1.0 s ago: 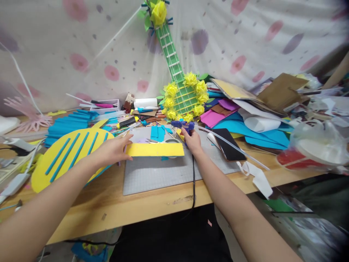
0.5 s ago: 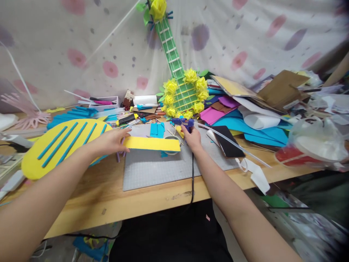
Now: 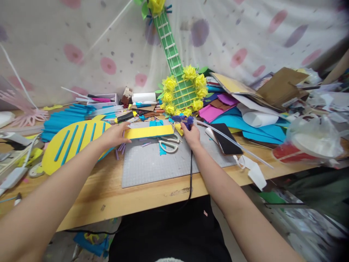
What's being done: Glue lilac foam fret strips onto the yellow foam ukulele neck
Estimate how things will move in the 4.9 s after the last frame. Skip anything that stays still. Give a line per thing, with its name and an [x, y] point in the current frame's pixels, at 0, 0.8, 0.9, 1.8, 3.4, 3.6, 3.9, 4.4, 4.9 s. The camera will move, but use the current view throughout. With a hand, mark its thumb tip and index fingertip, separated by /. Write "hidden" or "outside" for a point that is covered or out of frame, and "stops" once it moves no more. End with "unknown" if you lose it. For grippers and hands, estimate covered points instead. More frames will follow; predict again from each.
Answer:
yellow foam ukulele with blue stripes: [96, 135] [94, 138] [94, 138] [94, 136] hidden [102, 140] [95, 140] stops
left hand: [130, 141]/[131, 124] [121, 154]/[123, 152] [121, 153]/[122, 152] [126, 131]/[127, 128] unknown

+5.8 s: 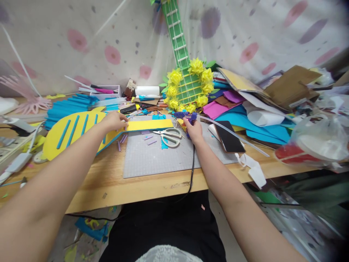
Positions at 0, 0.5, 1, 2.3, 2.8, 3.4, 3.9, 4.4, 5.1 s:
blue hot glue gun: [188, 117] [187, 117] [187, 117] [177, 122] [169, 126] [166, 128] stops
left hand: [127, 125]/[126, 122] [127, 116]/[123, 120] [125, 123]/[126, 118] [147, 126]/[146, 126] [146, 130]/[146, 127] stops
right hand: [184, 118]/[184, 122] [183, 118]/[183, 122] [183, 118]/[183, 122] [174, 125]/[176, 130] [168, 129]/[172, 137] [165, 131]/[171, 139] stops

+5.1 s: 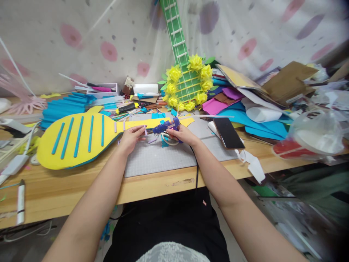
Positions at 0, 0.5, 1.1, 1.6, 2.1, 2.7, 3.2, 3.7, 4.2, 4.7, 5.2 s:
blue hot glue gun: [166, 127] [166, 127] [168, 125] [169, 124] [168, 126] [166, 128] [190, 115] [197, 118] stops
lilac foam fret strip: [146, 132] [147, 132] [148, 133] [148, 134] [148, 133] [147, 133] [146, 130] [135, 125] [134, 121] [136, 123] [134, 125]
left hand: [146, 128]/[147, 126] [148, 129]/[147, 126] [149, 130]/[149, 128] [150, 130]/[150, 129] [149, 130]/[149, 128] [148, 129]/[148, 127] [147, 127]/[145, 125] [136, 121]/[134, 119] [134, 116]/[133, 116] [140, 123]/[136, 123] [126, 111]/[123, 116]

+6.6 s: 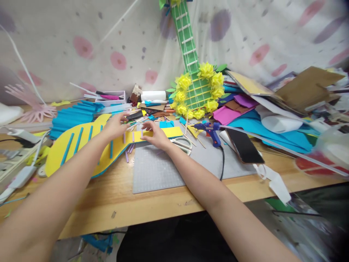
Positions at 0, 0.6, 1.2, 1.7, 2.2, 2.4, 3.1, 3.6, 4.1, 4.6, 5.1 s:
left hand: [130, 124]/[130, 117] [129, 131]/[130, 128] [133, 146]/[135, 130] [132, 136]/[131, 124] [124, 128]/[124, 120] [125, 129]/[126, 122] [131, 130]/[133, 125] [136, 127]/[137, 124] [143, 142]/[142, 129] [143, 141]/[141, 133] [143, 141]/[142, 133]
right hand: [141, 137]/[142, 126] [141, 139]/[141, 130] [142, 140]/[141, 128] [141, 139]/[141, 129] [141, 140]/[142, 130] [141, 140]/[141, 131] [153, 129]/[150, 122] [164, 124]/[160, 120] [167, 123]/[168, 116] [164, 129]/[163, 122] [163, 130]/[163, 124]

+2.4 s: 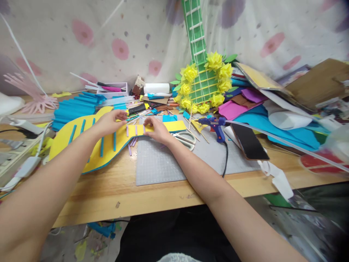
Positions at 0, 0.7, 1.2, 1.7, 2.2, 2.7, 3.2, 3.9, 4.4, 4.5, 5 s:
left hand: [128, 122]/[129, 115] [134, 123]/[136, 118] [139, 120]/[140, 117] [146, 136]/[145, 123] [146, 135]/[144, 126] [146, 135]/[144, 127] [145, 135]/[143, 127] [136, 124]/[135, 121] [132, 139]/[132, 122] [130, 137]/[131, 122] [132, 133]/[132, 132]
right hand: [144, 133]/[144, 124] [156, 123]/[153, 115] [167, 118]/[164, 114] [171, 117]/[172, 110] [167, 123]/[167, 116] [166, 124]/[166, 118] [166, 124]/[166, 118] [179, 121]/[178, 119] [210, 142]/[216, 144] [214, 140]/[224, 143] [210, 131]/[219, 129]

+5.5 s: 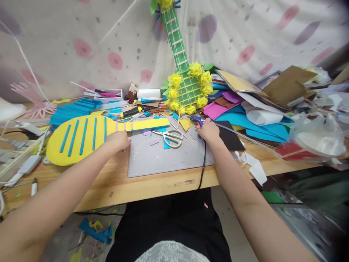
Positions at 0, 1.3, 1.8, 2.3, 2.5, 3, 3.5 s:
blue hot glue gun: [198, 122] [167, 125] [165, 126] [164, 128] stops
left hand: [131, 142]/[125, 146] [145, 131]/[144, 131] [143, 130]/[143, 131] [144, 128]/[142, 134] stops
right hand: [199, 129]/[205, 123] [167, 132]/[169, 129] [165, 130]/[166, 135] [163, 131]/[165, 135] stops

